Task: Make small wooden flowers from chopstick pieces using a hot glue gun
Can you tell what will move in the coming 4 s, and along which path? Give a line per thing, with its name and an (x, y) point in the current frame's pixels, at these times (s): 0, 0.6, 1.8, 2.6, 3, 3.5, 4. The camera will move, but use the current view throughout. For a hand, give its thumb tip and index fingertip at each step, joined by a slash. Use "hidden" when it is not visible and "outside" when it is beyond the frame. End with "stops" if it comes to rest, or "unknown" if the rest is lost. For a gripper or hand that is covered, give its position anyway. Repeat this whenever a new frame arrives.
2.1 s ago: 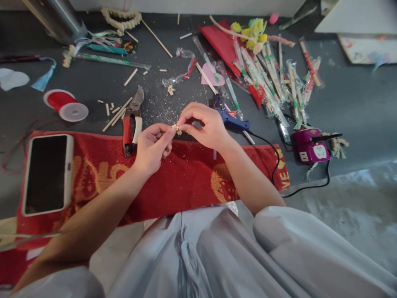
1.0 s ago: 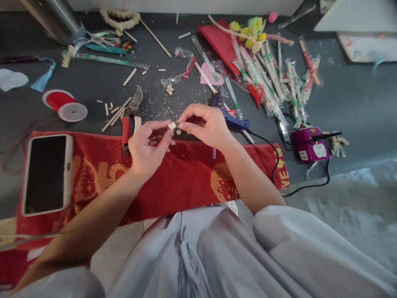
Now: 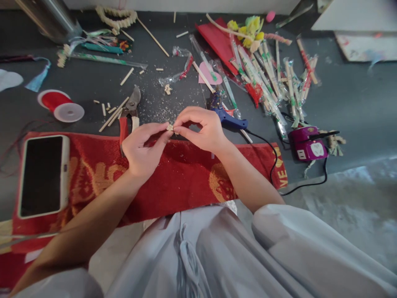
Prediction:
small wooden flower of chopstick pieces: (170, 127) (168, 124) (169, 124) (173, 129) (176, 132) stops
left hand: (169, 133)/(170, 127) (170, 124)/(167, 122) (171, 122)/(167, 128) (178, 129)/(172, 129) (180, 135)/(175, 132) stops
right hand: (172, 128)/(175, 133) (176, 122)/(176, 123) (204, 94)/(204, 101) (176, 127)/(174, 129) (187, 116)/(188, 121) (185, 122)/(186, 122) (179, 133)/(179, 133)

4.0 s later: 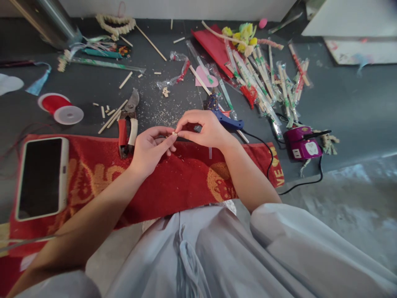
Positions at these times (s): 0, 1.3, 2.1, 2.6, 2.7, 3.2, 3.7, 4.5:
small wooden flower of chopstick pieces: (175, 133) (173, 133) (164, 126) (167, 129) (169, 129) (171, 131) stops
left hand: (178, 137)/(174, 133) (176, 134)/(173, 135) (165, 126)/(163, 126) (172, 128)/(167, 127) (173, 129)/(169, 127) (174, 132)/(171, 130) stops
right hand: (177, 134)/(177, 134) (199, 93)/(201, 109) (190, 114)/(192, 118) (185, 116)/(183, 122) (185, 117)/(180, 122) (176, 131)/(167, 128) (177, 129)/(175, 134) (186, 118)/(186, 124)

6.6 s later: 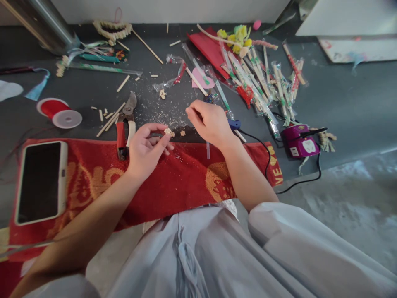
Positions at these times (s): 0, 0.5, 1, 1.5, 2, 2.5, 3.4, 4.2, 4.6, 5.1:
left hand: (174, 134)/(166, 131) (164, 127)/(164, 129) (168, 123)/(166, 138) (175, 132)/(169, 136) (179, 141)/(171, 139) (176, 136)/(168, 134) (169, 128)/(165, 133) (169, 136)/(168, 133) stops
right hand: (188, 109)/(189, 119) (175, 127)/(176, 130) (170, 129)/(170, 133) (170, 130)/(171, 132) (173, 134)/(176, 139) (190, 100)/(194, 117) (185, 124)/(178, 124) (168, 135)/(169, 131) (169, 136)/(169, 132) (168, 137)/(169, 135)

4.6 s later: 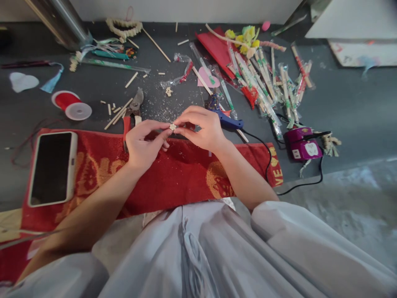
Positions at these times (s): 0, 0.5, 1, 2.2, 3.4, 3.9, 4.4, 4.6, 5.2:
left hand: (173, 130)/(171, 129) (172, 131)/(173, 131) (172, 132)/(174, 133) (171, 132)/(172, 133) (170, 131)/(170, 128) (169, 136)/(175, 130) (173, 139)/(176, 129) (172, 136)/(173, 127) (173, 140)/(181, 130)

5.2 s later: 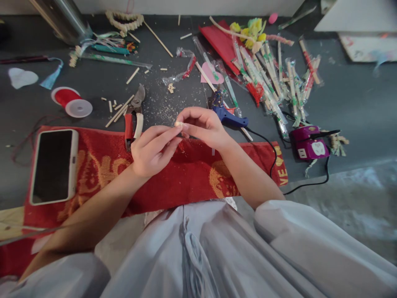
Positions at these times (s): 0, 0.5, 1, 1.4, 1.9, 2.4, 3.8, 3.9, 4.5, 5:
left hand: (176, 138)/(184, 128) (175, 137)/(182, 132) (170, 129)/(170, 127) (172, 132)/(171, 134) (172, 130)/(174, 127) (172, 130)/(172, 128) (181, 131)/(174, 131) (181, 131)/(174, 131) (180, 129)/(173, 130) (179, 128)/(173, 127)

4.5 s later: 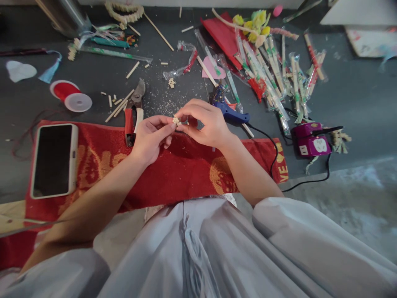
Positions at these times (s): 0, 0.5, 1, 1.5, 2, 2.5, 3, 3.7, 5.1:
left hand: (180, 123)/(173, 125) (179, 122)/(173, 122) (180, 125)/(177, 120) (179, 135)/(185, 129) (171, 127)/(175, 122) (173, 124)/(175, 120) (173, 123)/(177, 123) (181, 121)/(177, 126) (180, 123)/(177, 127)
right hand: (177, 126)/(175, 120) (177, 124)/(174, 117) (179, 118)/(176, 116) (187, 112)/(186, 109) (188, 115)/(184, 113) (179, 122)/(176, 119) (177, 127)/(177, 123) (182, 124)/(176, 123) (178, 127)/(177, 124)

